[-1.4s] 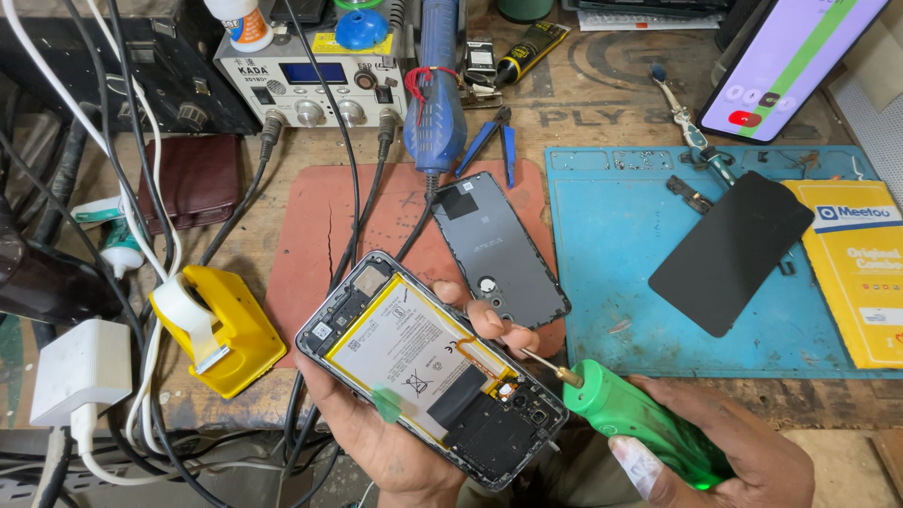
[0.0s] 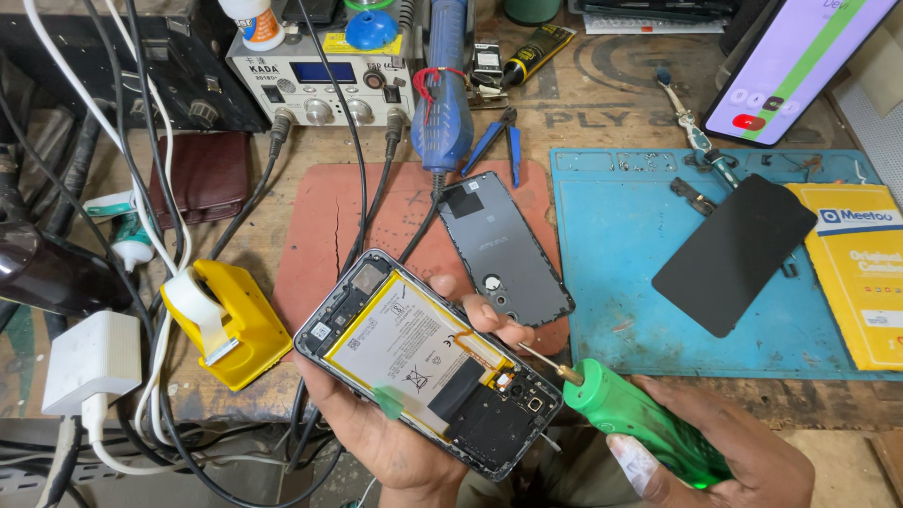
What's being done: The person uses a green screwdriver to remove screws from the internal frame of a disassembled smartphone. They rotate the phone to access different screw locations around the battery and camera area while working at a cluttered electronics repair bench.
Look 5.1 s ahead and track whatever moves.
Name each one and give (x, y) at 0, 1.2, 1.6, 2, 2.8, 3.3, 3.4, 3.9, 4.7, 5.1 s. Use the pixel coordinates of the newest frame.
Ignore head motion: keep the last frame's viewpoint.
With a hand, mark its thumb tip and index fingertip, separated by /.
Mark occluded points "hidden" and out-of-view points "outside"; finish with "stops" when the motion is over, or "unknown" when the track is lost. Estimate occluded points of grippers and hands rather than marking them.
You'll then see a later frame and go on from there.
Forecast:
left hand: (293, 356)/(431, 278) (289, 364)/(445, 284) (291, 373)/(423, 274) (287, 372)/(435, 286) (284, 378)/(428, 285) (281, 382)/(424, 282) (282, 383)/(422, 285) (290, 378)/(418, 282) (299, 352)/(432, 276) (291, 357)/(433, 273)

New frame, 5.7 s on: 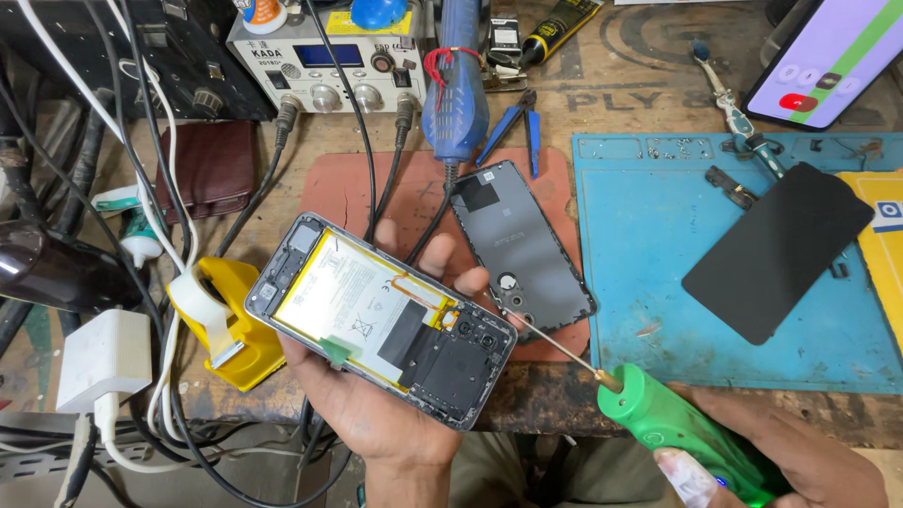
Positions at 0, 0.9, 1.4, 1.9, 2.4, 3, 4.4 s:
disassembled smartphone with exposed battery: (381, 322) (372, 320) (374, 321) (382, 318) (374, 324) (392, 317) (359, 330)
green electric screwdriver: (674, 426) (698, 442) (699, 437) (698, 439) (692, 436) (691, 441) (682, 451)
left hand: (272, 325)/(390, 228) (266, 353)/(402, 238) (265, 356)/(405, 239) (271, 344)/(414, 236) (264, 354)/(399, 238) (277, 335)/(429, 240) (263, 356)/(386, 250)
right hand: (709, 477)/(703, 395) (739, 472)/(708, 407) (733, 480)/(708, 398) (733, 486)/(705, 402) (727, 484)/(709, 401) (725, 484)/(704, 403) (674, 489)/(695, 417)

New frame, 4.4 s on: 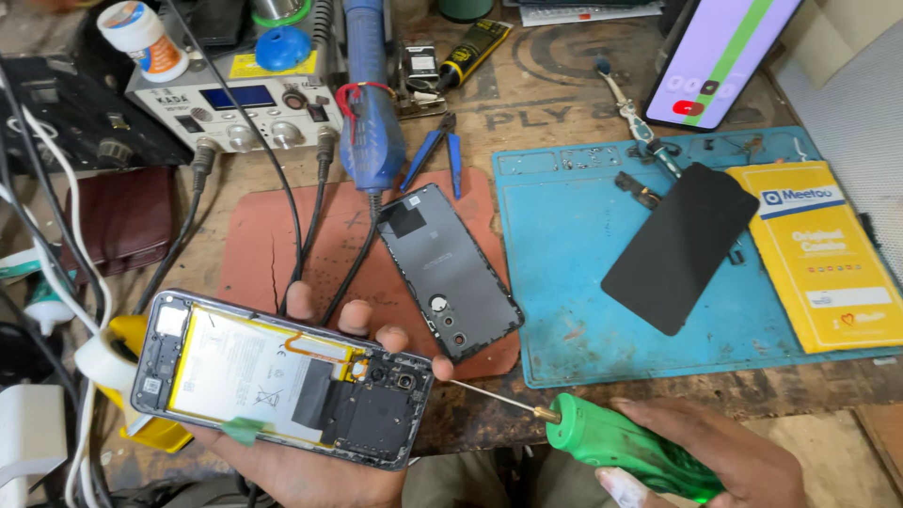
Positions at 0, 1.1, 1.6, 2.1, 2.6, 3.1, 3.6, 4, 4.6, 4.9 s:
disassembled smartphone with exposed battery: (282, 378) outside (489, 389) (460, 357) (417, 380) (400, 385) (396, 405) (423, 417) (426, 435) (431, 441)
green electric screwdriver: (624, 447) (622, 473) (567, 328) (525, 295) (638, 292) (641, 250) (658, 233) (639, 257) (483, 312) (483, 312)
left hand: (180, 420)/(303, 294) outside/(432, 504) (407, 324)/(342, 232) (378, 248)/(463, 233) (301, 306)/(414, 251) (284, 309)/(399, 260) (269, 328)/(384, 259) (326, 316)/(435, 244) (333, 341)/(461, 267) (334, 342)/(463, 269)
right hand: (619, 486)/(631, 413) (707, 489)/(582, 435) (638, 365)/(559, 317) (553, 293)/(504, 273) (619, 328)/(645, 270) (635, 287)/(678, 232) (632, 261)/(681, 196) (628, 286)/(660, 225) (540, 319)/(543, 274) (676, 185)/(733, 129)

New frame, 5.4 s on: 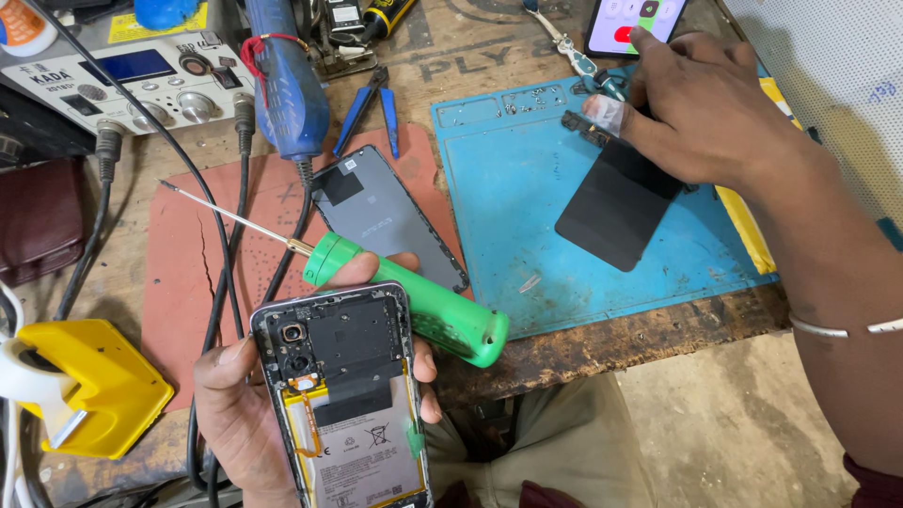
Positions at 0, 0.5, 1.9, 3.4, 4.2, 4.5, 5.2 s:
disassembled smartphone with exposed battery: (343, 419) (346, 421) (356, 426) (352, 413) (358, 413) (360, 411) (371, 412)
green electric screwdriver: (397, 292) (397, 292) (395, 285) (604, 286) (588, 261) (583, 262) (595, 269)
left hand: (228, 344)/(368, 253) (231, 346)/(370, 254) (245, 346)/(388, 259) (247, 324)/(379, 242) (257, 324)/(393, 242) (264, 323)/(401, 245) (276, 323)/(410, 245)
right hand: (598, 115)/(647, 37) (590, 116)/(646, 66) (437, 351)/(407, 252) (604, 323)/(596, 244) (588, 289)/(586, 219) (581, 289)/(583, 221) (591, 295)/(594, 226)

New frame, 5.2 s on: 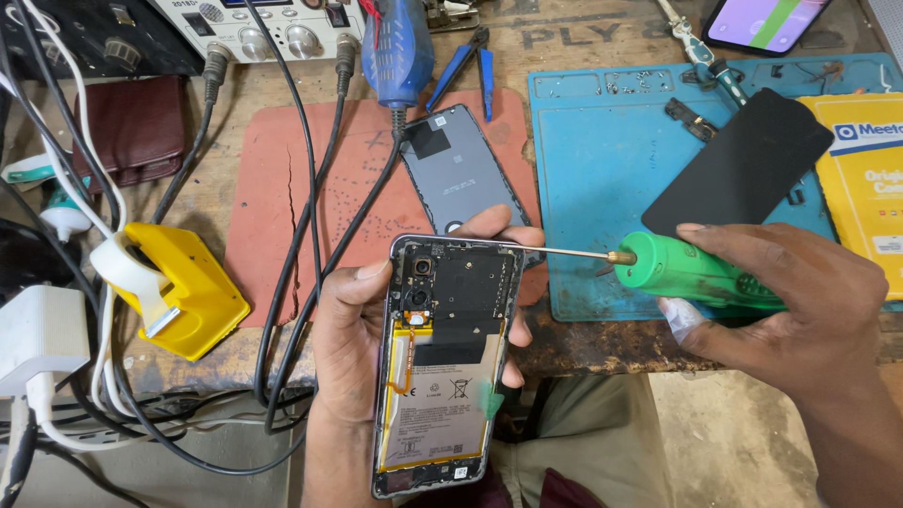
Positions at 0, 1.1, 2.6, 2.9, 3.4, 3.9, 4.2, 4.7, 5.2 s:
disassembled smartphone with exposed battery: (444, 367) (449, 375) (467, 372) (465, 377) (463, 373) (464, 376) (466, 375) (472, 385) (466, 371)
green electric screwdriver: (686, 271) (692, 273) (669, 272) (670, 272) (664, 282) (665, 279) (666, 279) (665, 289) (666, 281)
left hand: (374, 263)/(502, 213) (384, 267)/(513, 225) (429, 264)/(528, 234) (422, 270)/(521, 218) (414, 263)/(514, 237) (420, 259)/(513, 243) (432, 263)/(521, 242) (441, 251)/(535, 259) (408, 252)/(522, 229)
right hand: (672, 298)/(695, 227) (675, 298)/(710, 225) (658, 306)/(674, 229) (656, 299)/(678, 224) (655, 312)/(672, 236) (658, 310)/(672, 235) (658, 310)/(671, 233) (648, 319)/(667, 242) (654, 310)/(671, 235)

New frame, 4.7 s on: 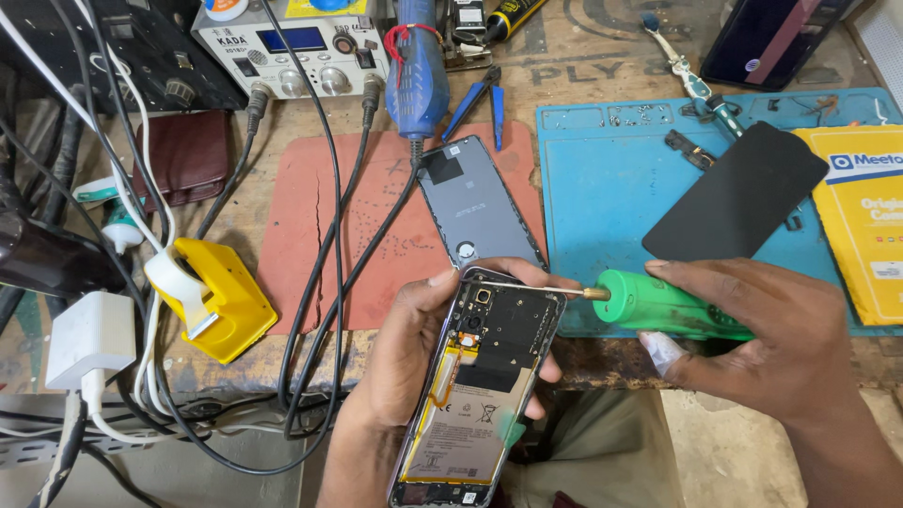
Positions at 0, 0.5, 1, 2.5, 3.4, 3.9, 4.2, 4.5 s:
disassembled smartphone with exposed battery: (476, 392) (470, 379) (455, 364) (457, 354) (449, 351) stops
green electric screwdriver: (663, 308) (665, 301) (672, 289) stops
left hand: (450, 267)/(536, 276) (420, 267)/(525, 248) (371, 254)/(487, 224) (369, 245)/(474, 224) (349, 254)/(469, 215) unknown
right hand: (648, 337)/(664, 263) (654, 328)/(668, 257) (661, 320)/(677, 247) stops

